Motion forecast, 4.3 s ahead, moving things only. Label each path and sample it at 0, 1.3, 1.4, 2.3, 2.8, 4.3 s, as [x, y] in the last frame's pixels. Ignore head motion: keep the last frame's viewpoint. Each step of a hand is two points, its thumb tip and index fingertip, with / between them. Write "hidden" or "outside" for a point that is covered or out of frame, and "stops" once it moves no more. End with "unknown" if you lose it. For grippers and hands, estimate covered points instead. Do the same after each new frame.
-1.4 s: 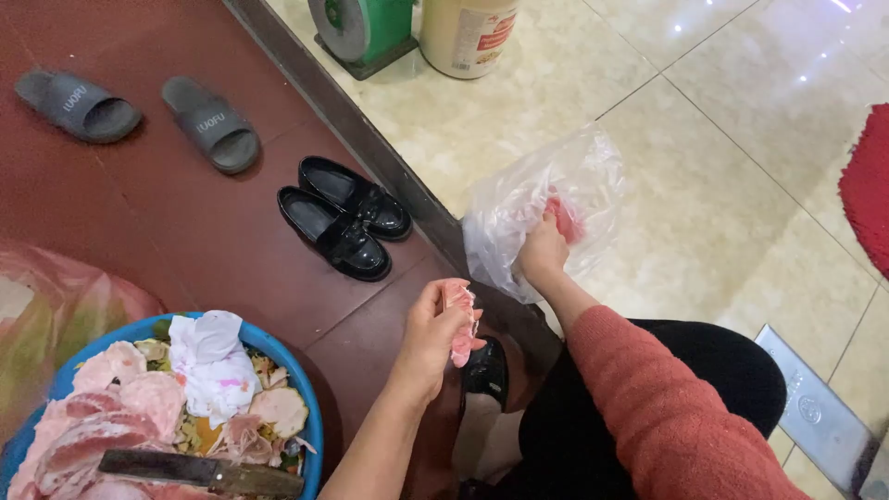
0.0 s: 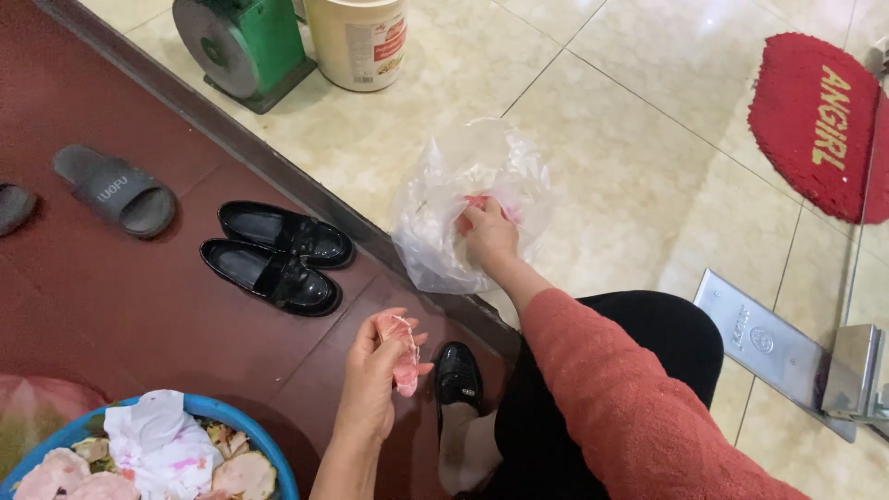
knife with wooden handle: outside outside outside [198, 469] outside outside
pink pomelo segment: [401, 353] outside outside outside outside outside
left hand: [402, 337]/[403, 312] outside outside outside outside outside
right hand: [462, 225]/[463, 218] outside outside outside/[243, 473] outside outside

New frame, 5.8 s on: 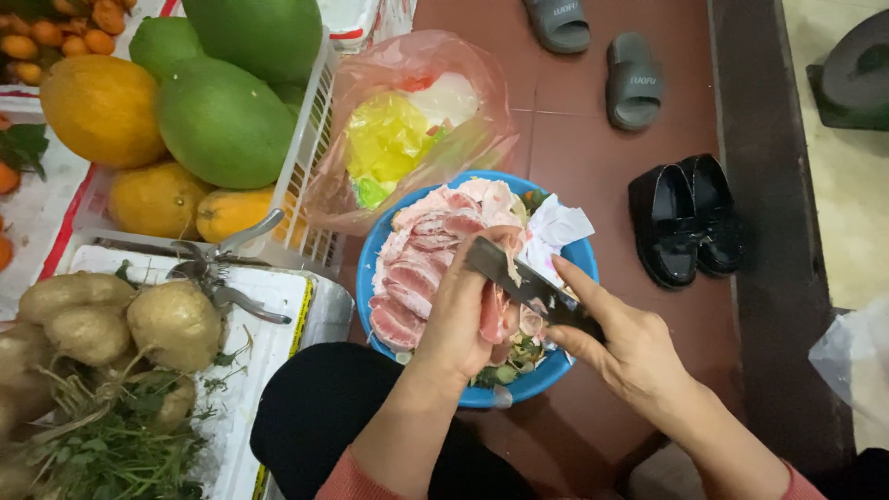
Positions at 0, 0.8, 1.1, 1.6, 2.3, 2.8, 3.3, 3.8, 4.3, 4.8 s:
knife with wooden handle: [545, 296] [587, 284] [584, 283] [551, 311] [509, 347] stops
pink pomelo segment: [499, 299] [508, 311] [505, 307] [483, 280] [482, 272] [489, 279] [497, 284] stops
left hand: [494, 248]/[511, 233] [517, 265]/[532, 248] [516, 265]/[527, 257] [474, 243]/[491, 252] [463, 234]/[475, 236] [466, 240]/[481, 249] [476, 250]/[485, 249] [472, 250]/[484, 248] [481, 256]/[496, 253] [472, 245]/[492, 235]
right hand: [555, 338]/[562, 263] [609, 264]/[559, 241] [607, 269]/[556, 236] [511, 299]/[511, 273] [493, 269]/[490, 260] [500, 271]/[500, 270] [521, 249]/[513, 234] [510, 266]/[505, 241] [518, 264]/[514, 246] [515, 260]/[519, 257]

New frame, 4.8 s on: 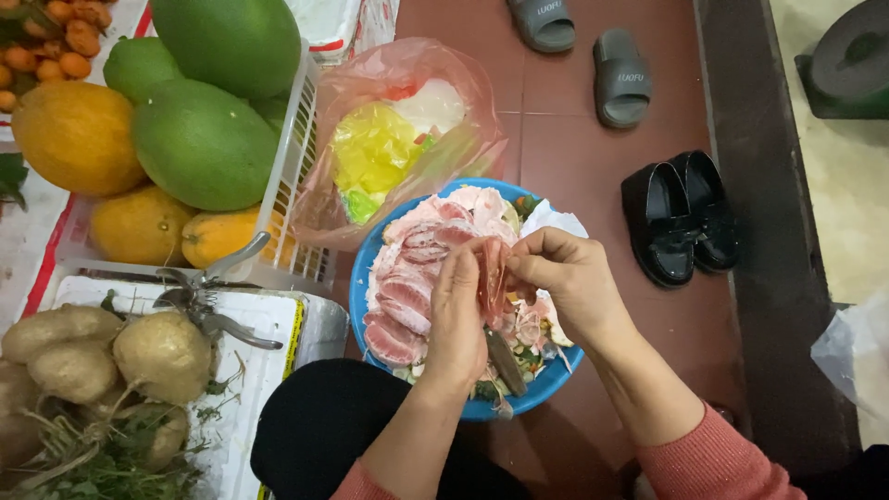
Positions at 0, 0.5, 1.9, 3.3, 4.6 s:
pink pomelo segment: [492, 282] [499, 281] [471, 260] hidden [533, 293]
left hand: [462, 249]/[482, 239] [482, 255]/[503, 240] [475, 248]/[454, 221] [611, 214]/[625, 198] [535, 281]/[523, 250]
right hand: [507, 263]/[510, 260] [520, 266]/[519, 266] [503, 292]/[499, 287] unknown

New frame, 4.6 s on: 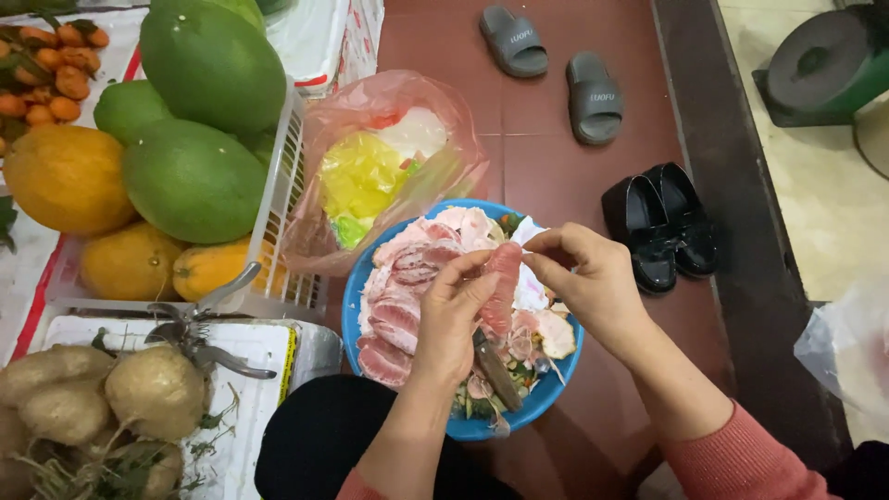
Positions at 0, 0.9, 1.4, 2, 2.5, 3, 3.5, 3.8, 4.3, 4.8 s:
left hand: [501, 275]/[490, 249] [520, 293]/[499, 262] [495, 279]/[504, 252] [486, 271]/[508, 252] [501, 278]/[508, 257] [492, 275]/[497, 256] [495, 280]/[499, 258] [498, 283]/[503, 261] [482, 274]/[490, 247] [471, 266]/[495, 257]
right hand: [527, 263]/[527, 246] [533, 254]/[529, 253] [543, 279]/[539, 280] [536, 276]/[530, 272] [521, 281]/[518, 273] [532, 266]/[530, 279] [521, 278]/[515, 270] [538, 274]/[535, 264] [523, 285]/[523, 271] [507, 278]/[504, 282]

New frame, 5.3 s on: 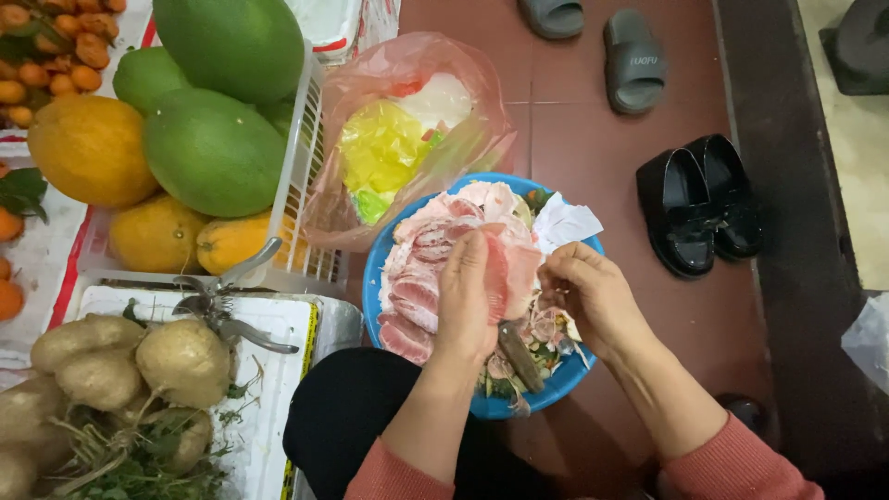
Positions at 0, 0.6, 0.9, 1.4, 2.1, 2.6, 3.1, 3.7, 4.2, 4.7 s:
pink pomelo segment: [503, 275] [492, 258] [501, 260] [493, 269] [492, 264] [496, 261] [463, 241] [488, 238] [505, 245] [504, 247]
left hand: [480, 231]/[500, 224] [482, 232]/[477, 210] [497, 226]/[500, 199] [484, 237]/[501, 214] [486, 232]/[500, 213] [483, 228]/[493, 212] [430, 219]/[455, 208] [477, 235]/[465, 202] [507, 245]/[485, 212] [505, 245]/[482, 212]
right hand: [549, 264]/[543, 269] [511, 286]/[515, 281] [541, 268]/[546, 263] [599, 216]/[604, 214] [512, 264]/[513, 249] [527, 279]/[531, 282] [532, 282]/[530, 268] [499, 254]/[502, 220] [516, 245]/[516, 241] [522, 250]/[520, 247]

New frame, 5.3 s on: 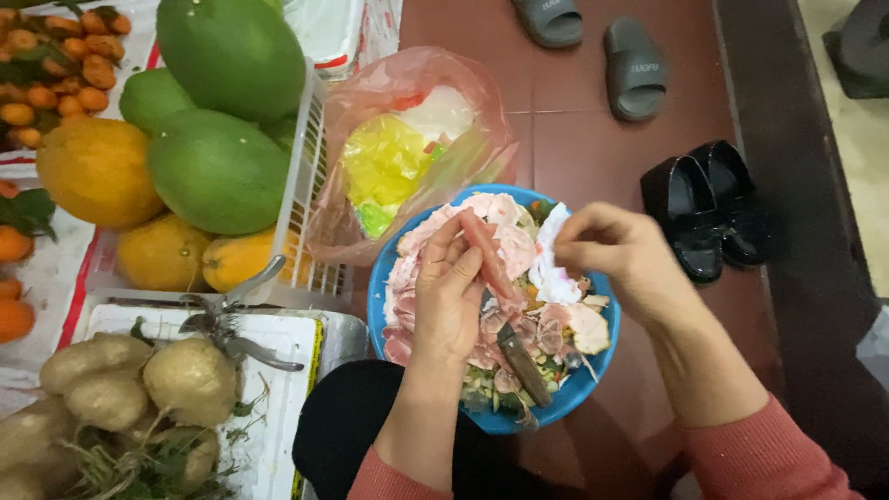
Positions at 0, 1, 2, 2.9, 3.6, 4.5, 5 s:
left hand: [479, 250]/[464, 215] [481, 252]/[463, 217] [470, 252]/[453, 223] [485, 258]/[466, 226] [461, 254]/[451, 224] [479, 257]/[460, 232] [484, 259]/[460, 233]
right hand: [556, 256]/[557, 244] [523, 266]/[523, 261] [524, 279]/[527, 282] [510, 292]/[509, 284] [546, 310]/[559, 304] [505, 286]/[503, 278] [505, 286]/[509, 283]

